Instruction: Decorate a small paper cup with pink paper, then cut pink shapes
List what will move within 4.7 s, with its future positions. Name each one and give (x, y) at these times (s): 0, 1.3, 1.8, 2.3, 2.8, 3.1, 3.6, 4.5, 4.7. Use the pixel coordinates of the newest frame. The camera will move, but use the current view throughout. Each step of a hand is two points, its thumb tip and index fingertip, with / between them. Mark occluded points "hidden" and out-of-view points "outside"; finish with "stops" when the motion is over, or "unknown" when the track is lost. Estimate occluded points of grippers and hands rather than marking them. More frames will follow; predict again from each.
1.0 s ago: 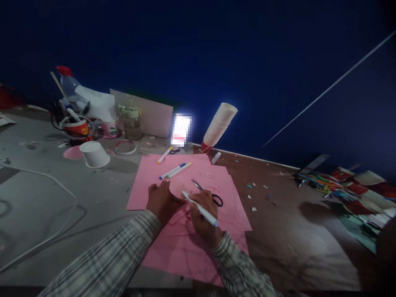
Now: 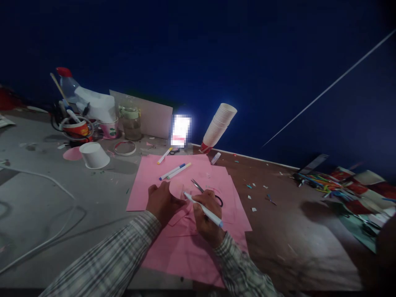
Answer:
white marker with light blue end: (204, 209) (202, 208) (202, 209) (201, 209) (201, 209) (205, 210) (204, 213) (212, 210) (214, 207)
right hand: (195, 203)/(191, 201) (195, 202)/(189, 201) (194, 203)/(189, 202) (195, 203)/(189, 202) (194, 203)/(189, 201) (197, 205)/(192, 203) (196, 207)/(191, 205) (205, 205)/(199, 203) (208, 201)/(202, 199)

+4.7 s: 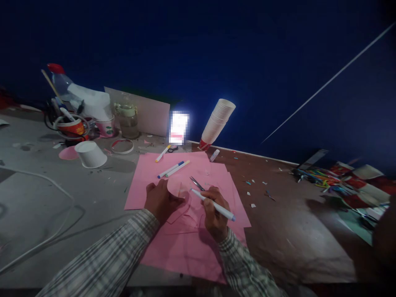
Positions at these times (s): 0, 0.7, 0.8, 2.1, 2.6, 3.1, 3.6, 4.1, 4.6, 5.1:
white marker with light blue end: (213, 205) (213, 193) (215, 193) (215, 195) (213, 197) stops
left hand: (181, 197)/(176, 185) (184, 196)/(180, 187) (184, 196)/(180, 187) (182, 201)/(176, 186) (179, 194)/(176, 193) stops
right hand: (206, 198)/(201, 196) (210, 189)/(206, 183) (211, 188)/(207, 180) (215, 189)/(204, 183) (210, 190)/(201, 190) (206, 190)/(198, 189) stops

